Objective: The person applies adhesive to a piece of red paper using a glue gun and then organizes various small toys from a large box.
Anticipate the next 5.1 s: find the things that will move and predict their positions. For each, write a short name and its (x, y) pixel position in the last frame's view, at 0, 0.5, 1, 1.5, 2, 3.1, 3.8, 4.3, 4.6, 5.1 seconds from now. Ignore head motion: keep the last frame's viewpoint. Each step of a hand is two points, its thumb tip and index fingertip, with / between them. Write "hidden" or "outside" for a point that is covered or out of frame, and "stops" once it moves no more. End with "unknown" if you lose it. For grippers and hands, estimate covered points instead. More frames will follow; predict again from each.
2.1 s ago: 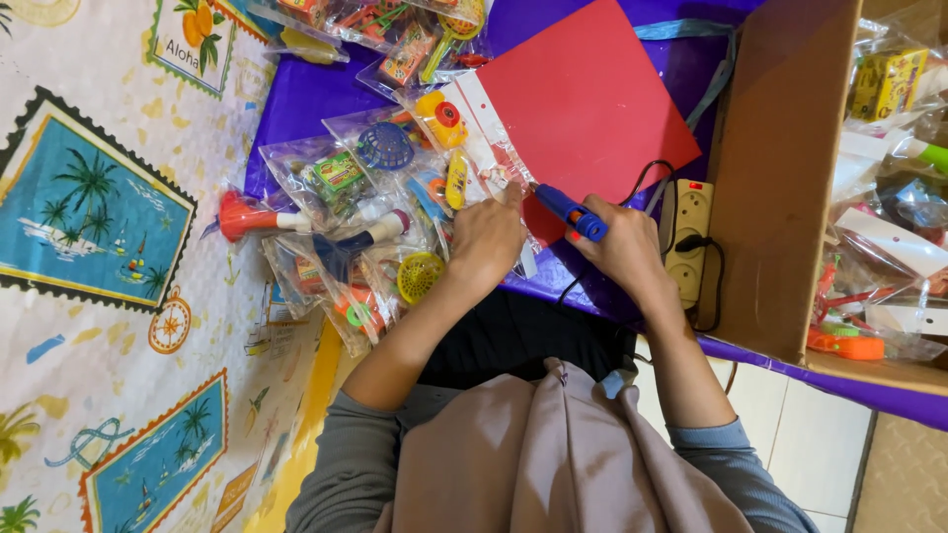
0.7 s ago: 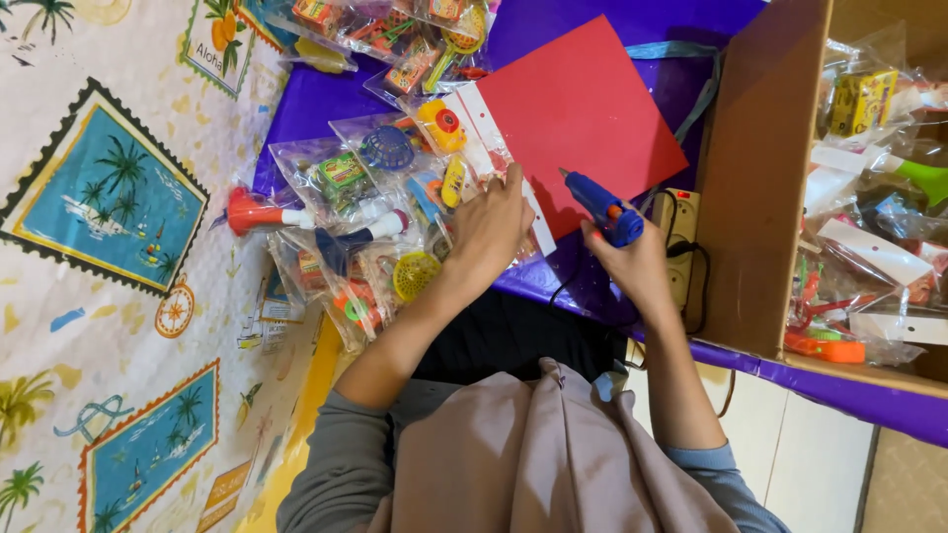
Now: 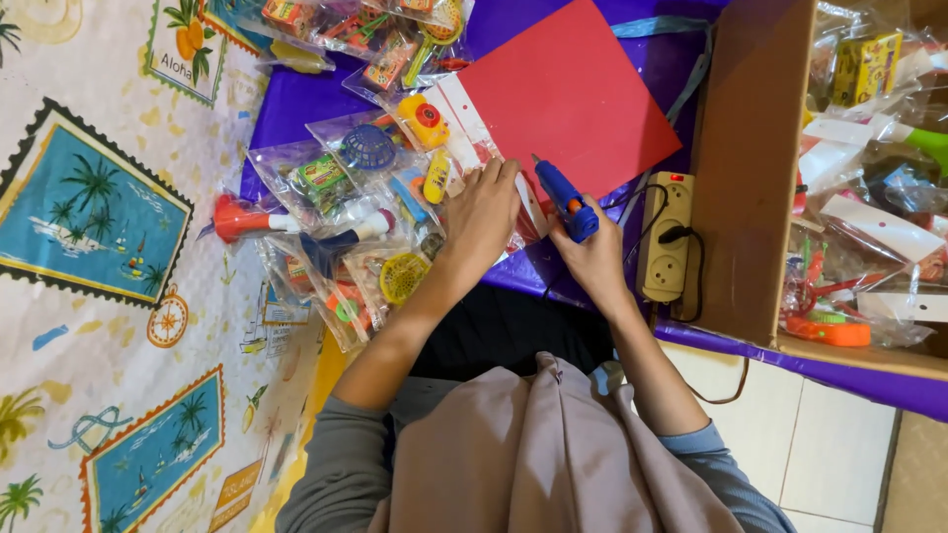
blue hot glue gun: (564, 198) (559, 201) (557, 201) (556, 203) (570, 197) (569, 193) (568, 195) (567, 197) (568, 195) (602, 207)
left hand: (514, 189)/(515, 172) (506, 191)/(515, 177) (512, 190)/(509, 186) (509, 192)/(506, 188) (511, 188)/(510, 189) (516, 209)/(509, 205) (514, 214)/(509, 205) (521, 202)/(520, 188) (542, 247)/(520, 192) (539, 244)/(518, 195)
right hand: (552, 221)/(559, 213) (546, 225)/(556, 217) (542, 225)/(554, 221) (541, 222)/(554, 221) (553, 215)/(565, 213) (539, 203)/(549, 193) (542, 204)/(551, 197) (540, 209)/(550, 205) (534, 205)/(546, 203) (571, 222)/(576, 214)

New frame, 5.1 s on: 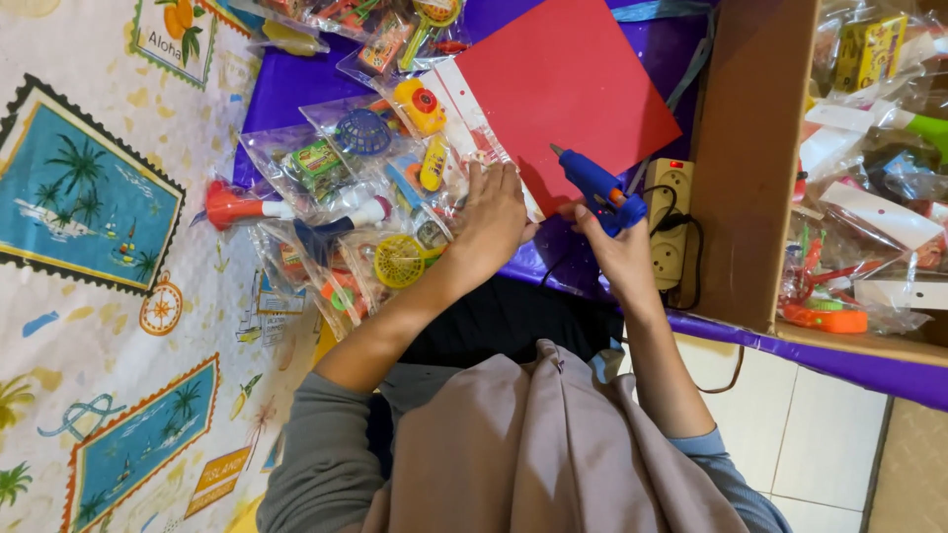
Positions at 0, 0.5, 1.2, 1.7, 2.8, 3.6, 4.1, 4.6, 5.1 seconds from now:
blue hot glue gun: (600, 190) (614, 219) (559, 206) (555, 204) (571, 200) (599, 213) stops
left hand: (536, 229)/(515, 180) (530, 186)/(516, 188) (516, 150)/(509, 167) (513, 149)/(509, 164) (516, 153)/(509, 169) (532, 222)/(514, 176) (525, 235)/(516, 182) (522, 234)/(518, 185) (528, 214)/(520, 198)
right hand: (569, 205)/(574, 197) (595, 238)/(591, 240) (552, 226)/(563, 220) (545, 224)/(557, 221) (563, 225)/(577, 219) (592, 235)/(598, 247) (585, 236)/(594, 249) (582, 233)/(597, 253) (586, 232)/(603, 252)

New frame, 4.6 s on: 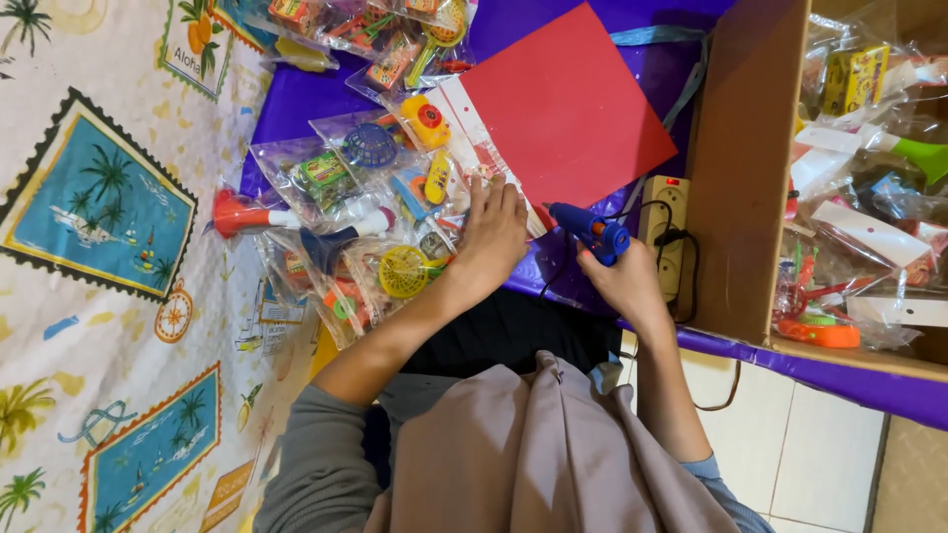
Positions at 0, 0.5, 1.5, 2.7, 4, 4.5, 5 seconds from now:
blue hot glue gun: (590, 231) (595, 229) (576, 235) (566, 231) (593, 236) stops
left hand: (523, 248)/(520, 201) (529, 229)/(521, 213) (520, 199)/(517, 200) (520, 195)/(516, 197) (534, 242)/(533, 219) (535, 236)/(527, 202) (532, 236)/(528, 209)
right hand: (582, 249)/(597, 268) (586, 247)/(603, 267) (569, 259)/(583, 257) (559, 252)/(573, 249) (586, 260)/(597, 272) (582, 256)/(594, 270) (582, 254)/(589, 266)

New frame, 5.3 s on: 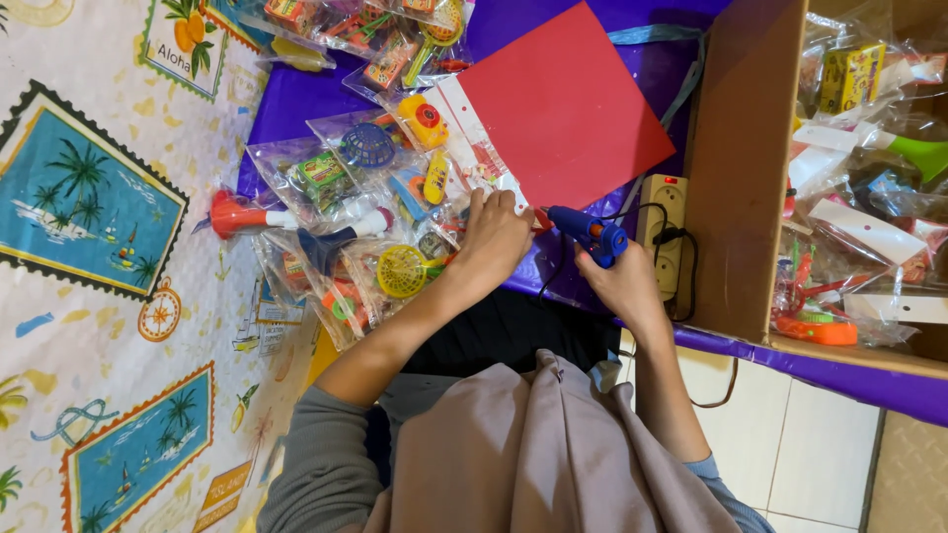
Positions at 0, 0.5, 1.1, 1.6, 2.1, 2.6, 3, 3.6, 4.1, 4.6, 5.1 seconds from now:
blue hot glue gun: (588, 232) (594, 236) (568, 242) (565, 239) (568, 239) (568, 240) (565, 244) (570, 243) (581, 244) stops
left hand: (530, 236)/(527, 216) (526, 216)/(519, 216) (524, 209)/(519, 210) (523, 208)/(520, 208) (526, 208)/(521, 210) (525, 209)/(520, 210) (525, 208)/(522, 208) (524, 210)/(520, 210) (527, 213)/(521, 214) (525, 235)/(528, 219) (525, 238)/(528, 215)
right hand: (581, 253)/(589, 265) (585, 255)/(599, 274) (564, 266)/(574, 256) (557, 262)/(573, 259) (560, 260)/(577, 260) (563, 263)/(577, 257) (561, 269)/(573, 261) (565, 268)/(579, 259) (575, 268)/(588, 257) stops

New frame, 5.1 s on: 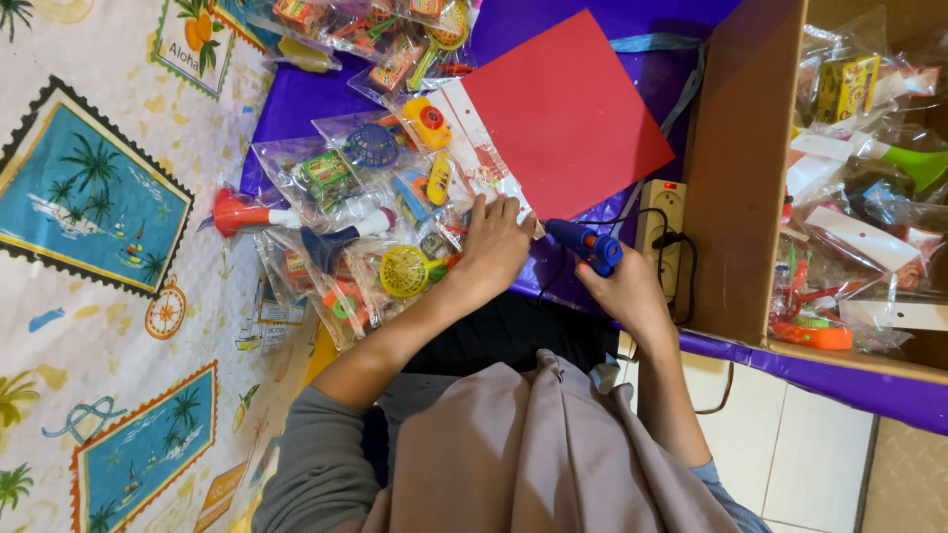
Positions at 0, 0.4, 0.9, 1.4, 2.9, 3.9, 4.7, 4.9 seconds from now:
blue hot glue gun: (585, 244) (584, 245) (595, 240) (597, 225) (586, 209) (586, 209) (615, 218) (636, 229)
left hand: (527, 241)/(531, 218) (528, 245)/(531, 219) (528, 243)/(532, 219) (522, 192)/(504, 196) (598, 263)/(614, 249) (562, 231)/(556, 217) (538, 236)/(533, 219) (537, 241)/(530, 225)
right hand: (581, 267)/(594, 271) (581, 269)/(594, 272) (584, 261)/(601, 271) (593, 248)/(608, 237) (633, 232)/(616, 241) (596, 242)/(615, 217) (602, 249)/(609, 230) (613, 246)/(604, 250)

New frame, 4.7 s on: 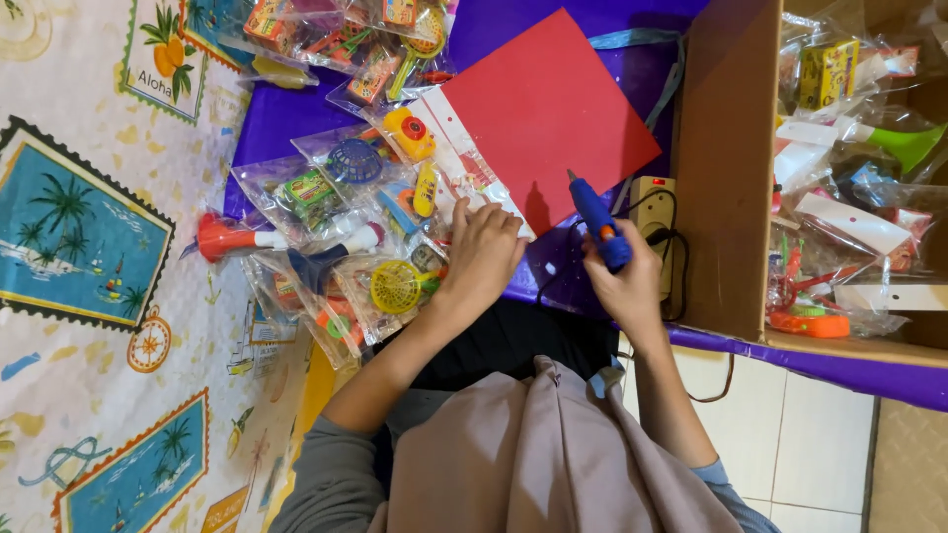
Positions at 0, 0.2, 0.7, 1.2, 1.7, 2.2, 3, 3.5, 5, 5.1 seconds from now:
blue hot glue gun: (598, 222) (619, 232) (597, 252) (577, 256) (567, 256) (571, 257) (590, 258) (587, 204) (586, 160) (586, 160)
right hand: (590, 251)/(595, 232) (600, 248)/(591, 252) (580, 264)/(587, 281) (568, 274)/(583, 272) (561, 276)/(579, 274) (563, 277)/(583, 273) (580, 277)/(597, 260) (583, 250)/(594, 203) (531, 244)/(532, 250) (535, 240)/(535, 244)

